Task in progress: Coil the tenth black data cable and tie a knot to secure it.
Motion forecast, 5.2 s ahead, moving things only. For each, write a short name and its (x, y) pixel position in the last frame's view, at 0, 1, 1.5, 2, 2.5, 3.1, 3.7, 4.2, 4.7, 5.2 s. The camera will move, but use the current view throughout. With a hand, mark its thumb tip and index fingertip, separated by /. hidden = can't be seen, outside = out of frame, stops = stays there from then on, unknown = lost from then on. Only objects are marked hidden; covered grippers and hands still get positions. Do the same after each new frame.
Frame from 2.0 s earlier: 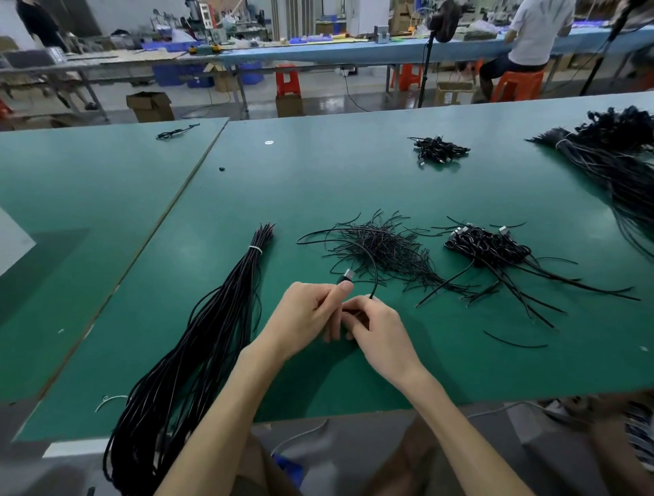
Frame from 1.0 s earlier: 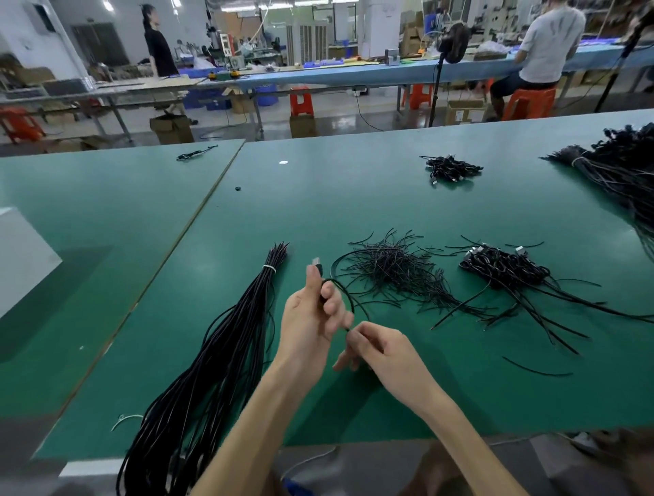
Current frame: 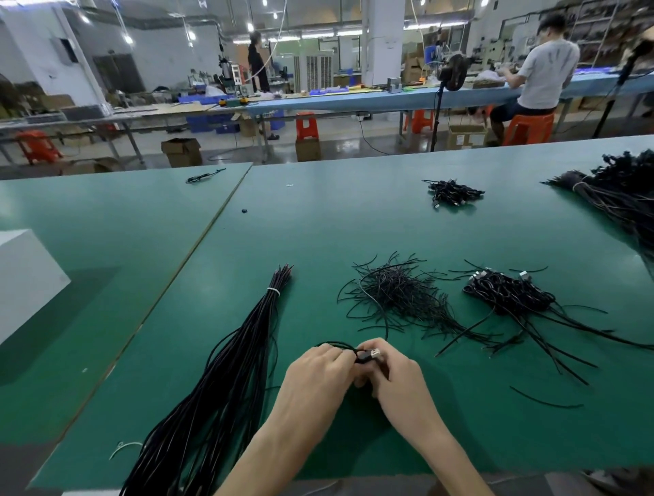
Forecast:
black USB data cable: (356, 353) (329, 318) (366, 361) (346, 339) (336, 337) (327, 336) (354, 344) (358, 355) (349, 357) (349, 356)
left hand: (358, 378)/(349, 382) (311, 284)/(324, 316) (367, 366)/(347, 382) (345, 332)/(361, 342) (322, 314)/(338, 319) (312, 313)/(325, 324) (345, 334)/(349, 356) (349, 348)/(352, 369) (338, 342)/(349, 357) (336, 340)/(346, 354)
right hand: (366, 363)/(355, 360) (350, 352)/(351, 379) (362, 360)/(352, 372) (363, 348)/(350, 362) (360, 348)/(352, 364) (357, 355)/(346, 351) (365, 359)/(360, 312) (375, 349)/(357, 336) (360, 353)/(359, 351) (345, 372)/(357, 356)

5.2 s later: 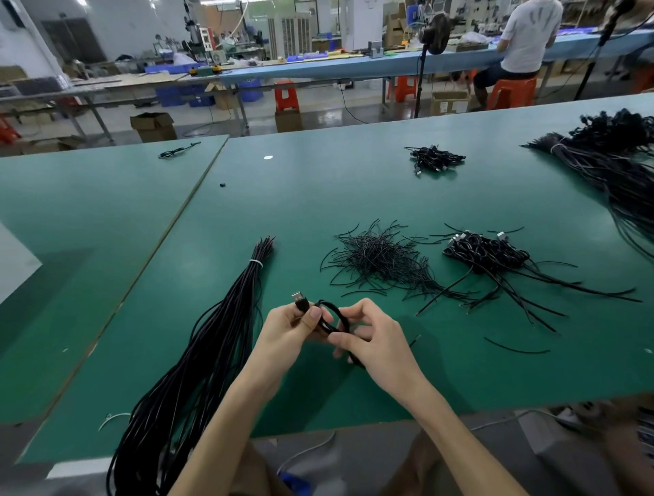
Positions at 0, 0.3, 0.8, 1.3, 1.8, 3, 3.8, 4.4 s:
black USB data cable: (332, 321) (338, 323) (335, 325) (323, 324) (324, 320) (350, 295) (366, 290) (351, 298)
thin black twist tie: hidden hidden hidden hidden hidden hidden (329, 281) (358, 308)
left hand: (318, 307)/(329, 319) (326, 310)/(326, 313) (327, 319)/(333, 312) (317, 317)/(327, 315) (318, 314)/(327, 315) (339, 284)/(345, 279) (331, 289)/(321, 287) (365, 312)/(354, 317)
right hand: (329, 336)/(340, 321) (335, 338)/(347, 323) (335, 343)/(342, 328) (330, 332)/(328, 306) (336, 324)/(333, 323) (366, 302)/(352, 318) (376, 299)/(360, 310) (363, 306)/(350, 322)

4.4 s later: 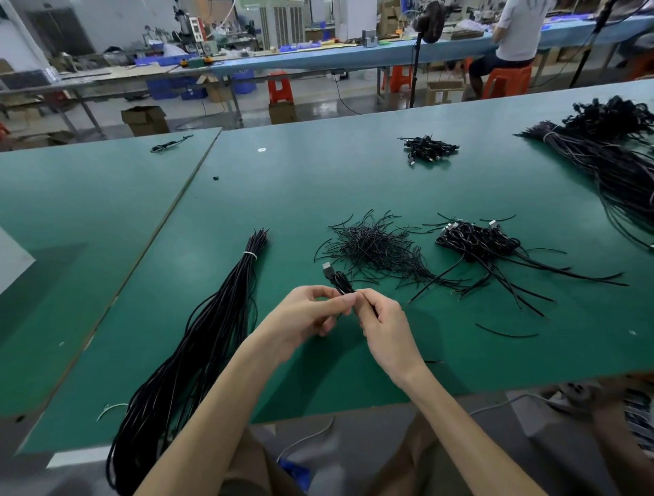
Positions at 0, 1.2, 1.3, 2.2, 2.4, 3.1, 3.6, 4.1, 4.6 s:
black USB data cable: (344, 286) (331, 299) (331, 300) (330, 298) (330, 298) (337, 297) (335, 300) (333, 303) (324, 308)
thin black twist tie: (352, 296) (339, 305) (340, 306) (338, 308) (338, 308) (342, 304) (342, 307) (339, 311) (336, 317)
left hand: (358, 299)/(348, 305) (348, 315)/(353, 294) (349, 316)/(355, 294) (340, 312)/(336, 304) (339, 310)/(333, 308) (334, 298)/(340, 314) (338, 304)/(339, 310) (334, 313)/(342, 295) (338, 321)/(339, 310)
right hand: (357, 294)/(344, 310) (345, 303)/(335, 316) (345, 304)/(331, 312) (347, 300)/(346, 323) (345, 298)/(345, 322) (349, 297)/(342, 314) (347, 289)/(343, 323) (344, 295)/(337, 325) (339, 297)/(327, 319)

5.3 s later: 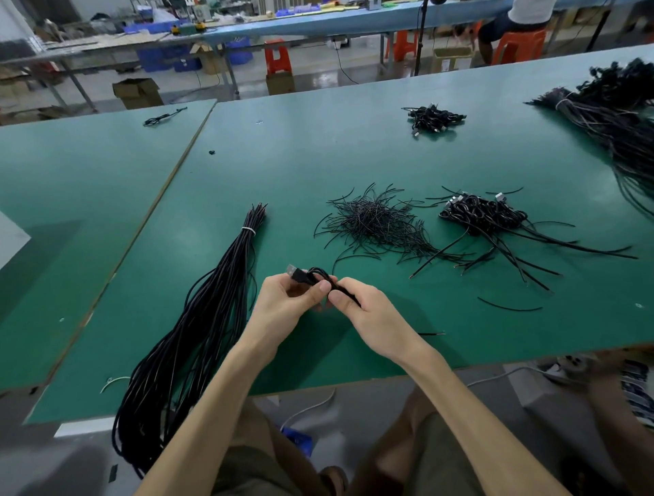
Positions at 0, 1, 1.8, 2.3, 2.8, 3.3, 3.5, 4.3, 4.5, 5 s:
black USB data cable: (329, 284) (322, 283) (333, 275) (335, 272) (331, 274) (348, 261) (349, 263) (347, 283) (348, 285) (353, 273)
thin black twist tie: (330, 287) (335, 289) (339, 287) (343, 284) (339, 283) (354, 273) (355, 273) (343, 282) (343, 280) (346, 273)
left hand: (328, 280)/(332, 283) (339, 295)/(337, 293) (330, 296)/(333, 286) (331, 285)/(334, 282) (334, 284)/(325, 287) (352, 276)/(359, 285) (355, 279)/(356, 286) (337, 280)/(338, 285) (338, 283)/(336, 286) (345, 271)/(344, 278)
right hand: (330, 291)/(325, 302) (337, 275)/(338, 307) (347, 270)/(349, 300) (348, 266)/(354, 298) (344, 268)/(353, 300) (361, 261)/(357, 290) (359, 263)/(356, 288) (354, 280)/(363, 271) (356, 274)/(356, 269) (348, 286)/(354, 267)

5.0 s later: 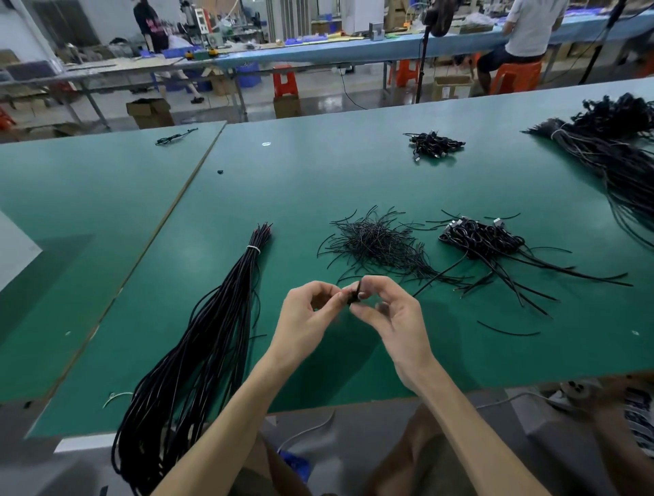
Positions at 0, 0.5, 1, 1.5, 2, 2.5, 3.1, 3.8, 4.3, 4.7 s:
black USB data cable: (354, 296) (343, 296) (361, 299) (356, 317) (342, 302) (352, 304) (360, 297) (345, 306) (345, 301) (341, 302)
thin black twist tie: (347, 295) (339, 290) (356, 301) (351, 313) (339, 302) (348, 298) (354, 302) (345, 305) stops
left hand: (346, 293)/(345, 300) (331, 291)/(331, 290) (348, 302)/(351, 307) (346, 314)/(347, 320) (337, 298)/(341, 310) (339, 297)/(338, 297) (349, 300)/(349, 305) (348, 306)/(337, 309) (346, 297)/(341, 304) (349, 303)/(342, 293)
right hand: (349, 308)/(355, 290) (345, 298)/(350, 302) (347, 312)/(352, 299) (361, 297)/(351, 290) (352, 315)/(349, 313) (361, 288)/(342, 312) (348, 311)/(354, 298) (345, 313)/(339, 307) (341, 315)/(347, 311) (349, 309)/(339, 315)

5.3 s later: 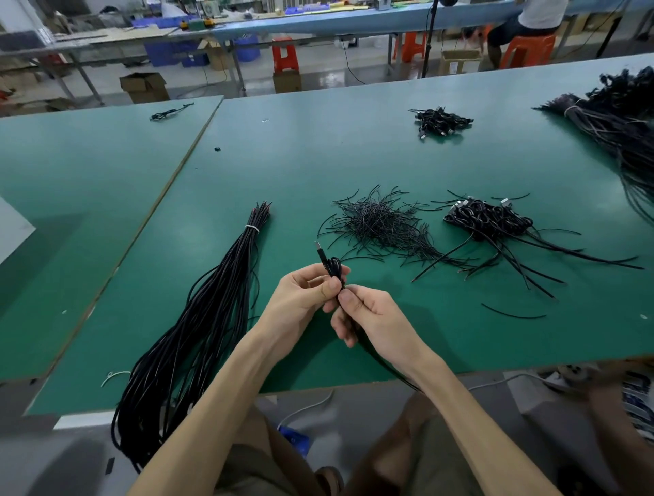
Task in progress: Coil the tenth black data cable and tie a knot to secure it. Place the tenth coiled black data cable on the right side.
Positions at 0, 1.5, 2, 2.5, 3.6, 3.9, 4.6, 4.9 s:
black USB data cable: (336, 278) (316, 266) (450, 214) (473, 222) (465, 217) stops
thin black twist tie: (340, 283) (314, 264) hidden hidden hidden hidden hidden hidden
black data cable: hidden hidden hidden hidden hidden hidden (258, 269) (300, 312)
left hand: (341, 284)/(348, 274) (307, 257)/(327, 257) (454, 203)/(441, 219) (442, 236)/(457, 226) (248, 246)/(234, 243) (240, 236)/(234, 246) (275, 258)/(274, 269) (341, 292)/(332, 297)
right hand: (341, 291)/(329, 311) (339, 285)/(323, 304) (337, 316)/(326, 326) (348, 322)/(339, 302) (335, 299)/(327, 302) (340, 297)/(331, 300) (338, 297)/(329, 301) (337, 283)/(322, 283)

